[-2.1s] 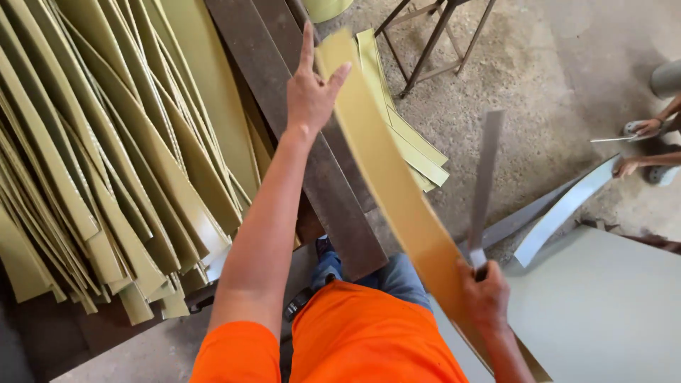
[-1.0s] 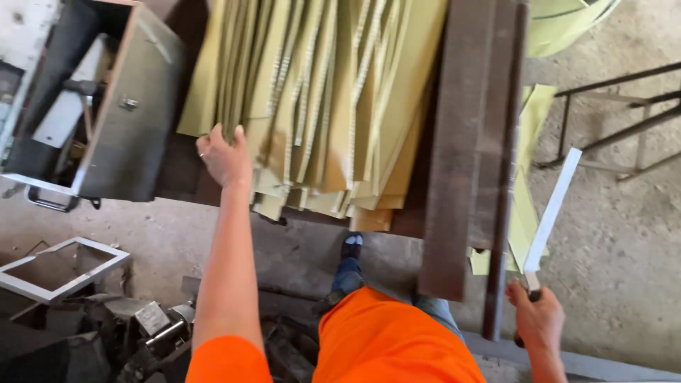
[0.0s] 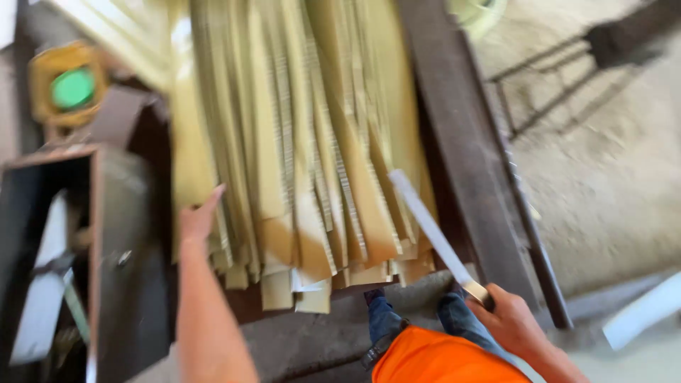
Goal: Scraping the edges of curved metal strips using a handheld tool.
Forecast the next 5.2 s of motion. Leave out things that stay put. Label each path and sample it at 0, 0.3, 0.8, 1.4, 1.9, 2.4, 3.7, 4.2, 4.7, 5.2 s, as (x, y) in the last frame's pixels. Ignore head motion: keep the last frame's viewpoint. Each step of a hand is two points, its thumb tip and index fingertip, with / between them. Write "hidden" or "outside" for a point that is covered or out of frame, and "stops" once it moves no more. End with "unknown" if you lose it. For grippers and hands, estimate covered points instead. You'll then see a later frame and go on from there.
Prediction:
long flat metal tool with dark handle: (442, 243) (439, 260) (474, 261) (520, 266) (498, 274) (500, 279) (546, 354) (532, 329) (490, 295) (513, 304)
curved metal strip with grey and yellow faces: (191, 117) (188, 85) (243, 73) (454, 142) (405, 125) (433, 114) (429, 133) stops
left hand: (220, 191)/(207, 193) (208, 194)/(167, 194) (254, 229)/(234, 233) (460, 239)/(487, 229) (420, 207)/(404, 219) (461, 205)/(459, 182) (480, 207)/(483, 182) stops
right hand: (469, 303)/(488, 306) (461, 326)/(479, 333) (484, 333)/(498, 336) (534, 331)/(541, 333) (521, 329)/(531, 330) (520, 326)/(529, 321) (552, 356)/outside (540, 347)/(539, 368) (519, 331)/(519, 350) (546, 345)/(527, 343)

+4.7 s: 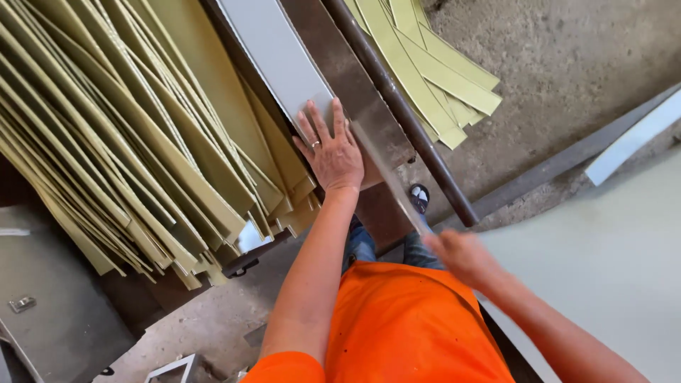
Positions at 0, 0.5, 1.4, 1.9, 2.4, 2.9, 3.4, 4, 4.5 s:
long flat metal tool with dark handle: (406, 204) (404, 212) (430, 198) (423, 159) (408, 157) (375, 190) (393, 137) (348, 143) (398, 176)
curved metal strip with grey and yellow faces: (281, 59) (281, 59) (281, 59) (281, 59) (281, 59) (281, 59) (281, 59) (281, 59) (300, 122)
left hand: (345, 125)/(333, 99) (345, 127)/(333, 99) (342, 138)/(324, 115) (341, 139)/(322, 114) (310, 106)/(295, 79) (310, 104)/(293, 78) (308, 101)/(292, 75) (311, 105)/(294, 80) (317, 142)/(300, 117)
right hand: (439, 230)/(451, 247) (435, 245)/(430, 244) (426, 223)/(416, 221) (438, 160)/(441, 193) (422, 176)/(411, 177) (398, 199)/(407, 222) (390, 155)/(396, 179) (356, 168)/(360, 173) (393, 226)/(404, 220)

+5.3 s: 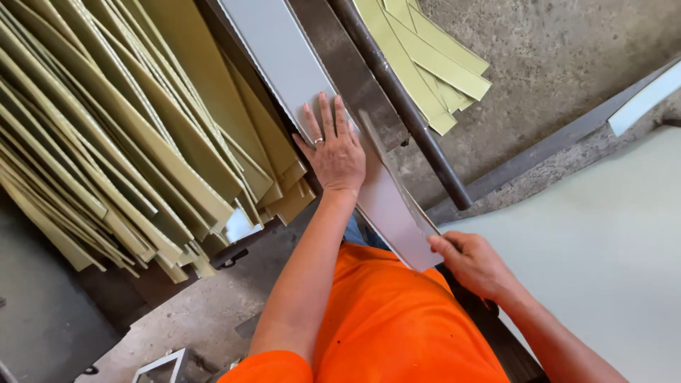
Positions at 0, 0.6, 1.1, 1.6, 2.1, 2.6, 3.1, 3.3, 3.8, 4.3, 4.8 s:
long flat metal tool with dark handle: (417, 207) (432, 193) (503, 98) (416, 133) (382, 141) (459, 207) (499, 196) (453, 211) (519, 133) (423, 181) (527, 78)
curved metal strip with grey and yellow faces: (325, 122) (332, 128) (324, 122) (331, 125) (333, 126) (381, 187) (378, 193) (373, 191) (375, 194) (379, 195) (401, 206)
left hand: (350, 127)/(337, 96) (350, 125)/(336, 97) (319, 95)/(305, 69) (323, 95)/(308, 67) (322, 95)/(307, 69) (353, 125)/(335, 97) (356, 139)/(346, 112) (354, 140)/(344, 113) (355, 141)/(334, 114) (357, 139)/(337, 114) (311, 77)/(296, 48)
right hand: (433, 241)/(436, 251) (459, 190)/(448, 209) (485, 155)/(474, 176) (417, 150)/(413, 168) (388, 179)/(415, 188) (463, 264)/(482, 261) (500, 208)/(498, 229) (457, 236)/(465, 254) (497, 185)/(485, 210) (423, 218)/(437, 238) (499, 150)/(485, 178)

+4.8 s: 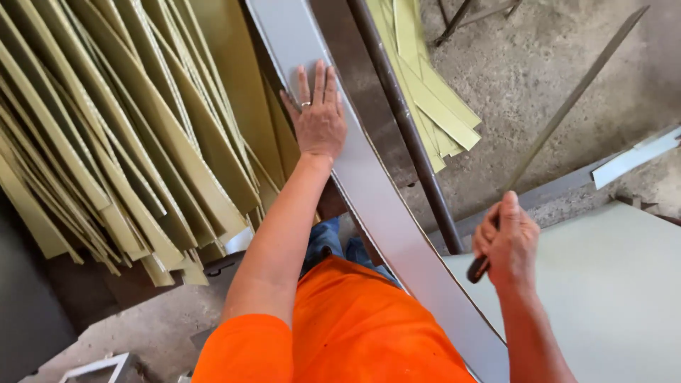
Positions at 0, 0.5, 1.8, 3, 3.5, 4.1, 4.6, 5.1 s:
long flat metal tool with dark handle: (543, 144) (415, 217) (462, 204) (468, 168) (388, 150) (443, 90) (387, 152) (471, 77)
curved metal strip with grey and yellow faces: (394, 234) (385, 225) (377, 218) (372, 200) (370, 191) (373, 190) (368, 187) (371, 195)
left hand: (339, 99)/(330, 69) (341, 103)/(332, 73) (345, 122)/(338, 93) (327, 60)/(318, 30) (328, 60)/(319, 28) (327, 61)/(319, 29) (326, 57)/(317, 27) (320, 53)/(313, 24)
right hand: (508, 201)/(492, 224) (430, 211)/(432, 229) (459, 207)/(465, 237) (467, 170)/(454, 196) (401, 180)/(408, 204) (447, 126)/(436, 155) (397, 193)/(410, 212) (461, 127)/(448, 153)

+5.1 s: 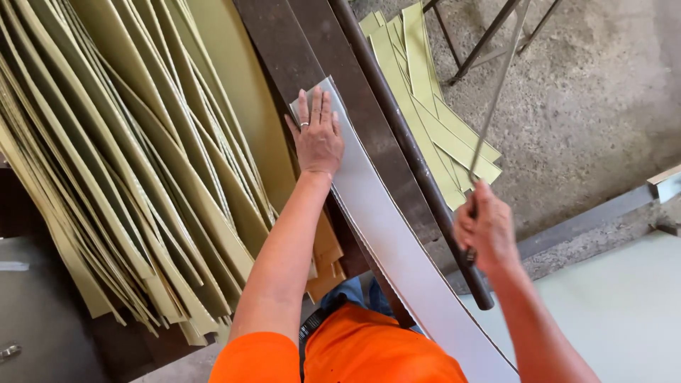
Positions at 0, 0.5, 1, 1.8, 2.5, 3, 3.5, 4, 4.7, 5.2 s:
long flat metal tool with dark handle: (484, 138) (393, 199) (460, 130) (385, 196) (486, 261) (428, 177) (425, 235) (436, 248) (428, 249) (425, 259)
curved metal strip with grey and yellow faces: (392, 247) (385, 246) (387, 244) (389, 250) (398, 250) (375, 216) (311, 152) (314, 148) (326, 141) (324, 147)
left hand: (334, 116)/(326, 90) (332, 116)/(324, 92) (334, 117)/(324, 90) (337, 119)/(328, 94) (339, 114)/(330, 88) (399, 299)/(377, 292) (360, 231)/(350, 232) (355, 210)/(344, 215) (361, 207)/(344, 218) (359, 205)/(344, 220)
right hand: (478, 187)/(466, 211) (409, 225)/(422, 247) (450, 170)/(451, 204) (417, 197)/(421, 224) (461, 299)/(488, 303) (412, 225)/(423, 232) (440, 296)/(452, 309) (451, 315)/(460, 329) (445, 307)/(459, 313) (448, 309)/(464, 318)

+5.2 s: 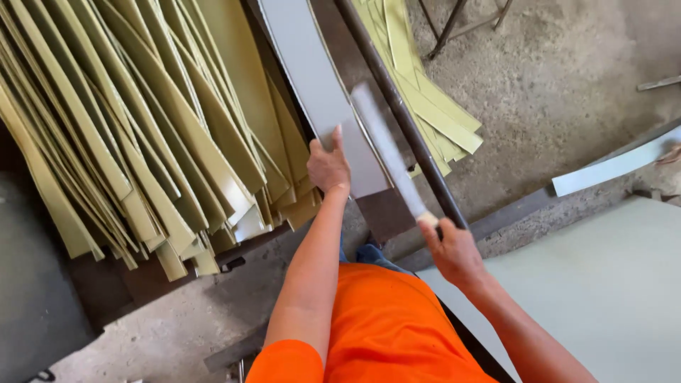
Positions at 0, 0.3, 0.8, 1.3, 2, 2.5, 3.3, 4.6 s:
long flat metal tool with dark handle: (402, 179) (406, 205) (429, 173) (425, 201) (403, 145) (384, 98) (413, 113) (381, 126)
curved metal strip with grey and yellow faces: (306, 62) (309, 63) (313, 67) (305, 66) (315, 77) (314, 68) (309, 68) (338, 125)
left hand: (339, 125)/(324, 148) (340, 123)/(327, 147) (338, 123)/(329, 143) (336, 126)/(329, 146) (352, 139)/(310, 95) (358, 151)/(321, 93) (356, 148)/(317, 91) (353, 156)/(317, 93)
right hand: (424, 225)/(440, 237) (429, 251)/(445, 258) (438, 246)/(455, 258) (436, 252)/(453, 261) (421, 205)/(432, 216) (398, 149)/(415, 162) (421, 186)/(440, 198) (399, 173)/(415, 186)

